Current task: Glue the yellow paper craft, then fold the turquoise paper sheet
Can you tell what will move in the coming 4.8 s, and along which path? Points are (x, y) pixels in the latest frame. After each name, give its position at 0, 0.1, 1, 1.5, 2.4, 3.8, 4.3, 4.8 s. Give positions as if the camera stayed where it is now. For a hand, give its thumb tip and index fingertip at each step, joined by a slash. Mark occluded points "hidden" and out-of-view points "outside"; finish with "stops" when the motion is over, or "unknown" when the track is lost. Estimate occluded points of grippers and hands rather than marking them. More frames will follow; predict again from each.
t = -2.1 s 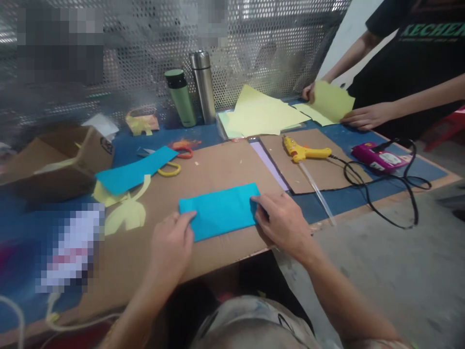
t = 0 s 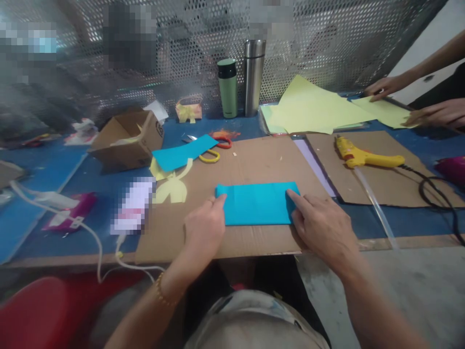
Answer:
left hand: (216, 207)/(223, 195) (216, 207)/(223, 195) (230, 208)/(219, 194) (237, 207)/(247, 195) (252, 219)/(265, 209) (256, 217)/(257, 211) (260, 218)/(250, 223) (229, 219)/(223, 228)
right hand: (298, 206)/(286, 193) (298, 206)/(286, 193) (298, 206)/(286, 193) (300, 204)/(290, 196) (264, 243)/(260, 235) (287, 237)/(281, 233) (289, 241)/(281, 232) (290, 242)/(279, 231)

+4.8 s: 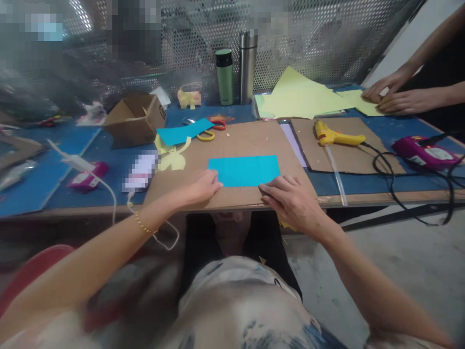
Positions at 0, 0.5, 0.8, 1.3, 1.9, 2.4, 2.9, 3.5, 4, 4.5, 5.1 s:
left hand: (218, 184)/(213, 190) (201, 182)/(197, 185) (247, 192)/(245, 194) (247, 188)/(249, 186) (217, 183)/(218, 185) (247, 183)/(245, 182) (249, 179)/(246, 184) (213, 184)/(215, 188) (218, 183)/(219, 187) (241, 183)/(240, 187) (242, 181)/(237, 187)
right hand: (264, 197)/(257, 192) (261, 197)/(258, 193) (255, 194)/(253, 190) (280, 189)/(284, 197) (276, 186)/(277, 189) (276, 181)/(277, 187) (270, 181)/(269, 185) (272, 184)/(272, 190) (269, 185)/(263, 187) (270, 181)/(266, 186) (269, 180)/(273, 185)

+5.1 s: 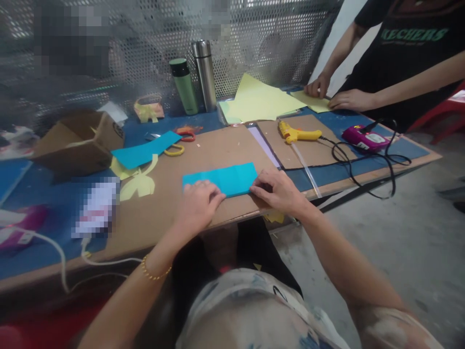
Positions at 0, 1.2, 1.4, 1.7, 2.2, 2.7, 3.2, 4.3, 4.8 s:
left hand: (222, 194)/(218, 202) (224, 193)/(216, 201) (225, 193)/(216, 202) (225, 193)/(216, 203) (212, 196)/(205, 206) (209, 198)/(201, 207) (196, 201)/(190, 209) (192, 204)/(186, 211) (197, 201)/(192, 208)
right hand: (248, 188)/(254, 193) (258, 185)/(254, 186) (259, 183)/(251, 184) (247, 195)/(236, 195) (249, 197)/(238, 197) (249, 197)/(238, 198) stops

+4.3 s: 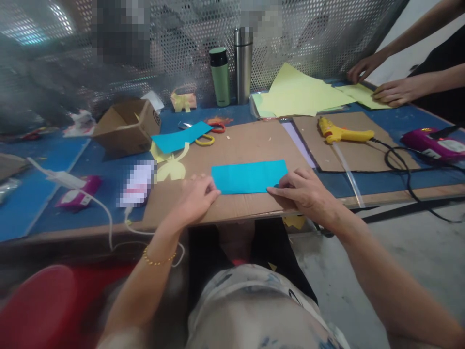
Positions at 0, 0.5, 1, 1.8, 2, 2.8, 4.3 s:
left hand: (217, 191)/(212, 197) (223, 189)/(217, 196) (223, 189)/(213, 196) (208, 192)/(211, 190) (216, 193)/(235, 183) (224, 202)/(233, 196) (232, 198)/(256, 186)
right hand: (278, 195)/(266, 195) (278, 196)/(266, 195) (278, 194)/(266, 196) (277, 194)/(266, 195) (277, 193)/(264, 193) (281, 195)/(280, 200) (288, 182)/(291, 189)

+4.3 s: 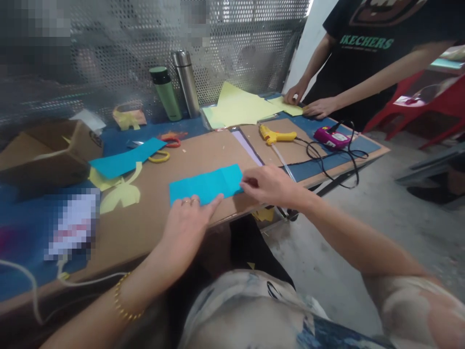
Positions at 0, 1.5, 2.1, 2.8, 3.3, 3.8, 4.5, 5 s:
folded turquoise paper sheet: (207, 187) (206, 189) (208, 189) (208, 190) (207, 191) (204, 189) (198, 186) (195, 188)
left hand: (196, 214)/(218, 196) (227, 195)/(224, 196) (207, 201)/(207, 203) (180, 212)/(179, 214) (161, 213)/(163, 212) (210, 234)/(199, 204) (226, 210)/(217, 193) (227, 208)/(219, 193)
right hand: (243, 186)/(248, 192) (234, 200)/(244, 202) (233, 201)/(244, 202) (230, 204)/(245, 201) (230, 205)/(245, 201) (239, 188)/(243, 192) (234, 189)/(236, 193) (219, 182)/(221, 183)

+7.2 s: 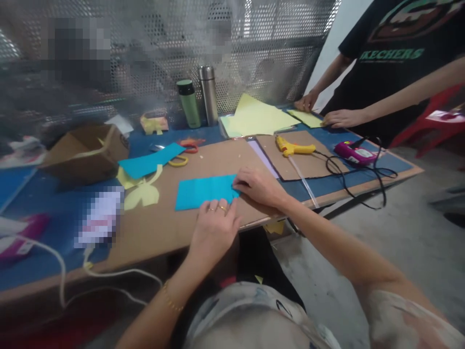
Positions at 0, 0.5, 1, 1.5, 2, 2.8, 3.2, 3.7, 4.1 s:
right hand: (233, 186)/(234, 189) (234, 186)/(237, 188) (234, 186)/(237, 188) (233, 185)/(235, 187) (234, 184)/(236, 187) (239, 207)/(235, 197) stops

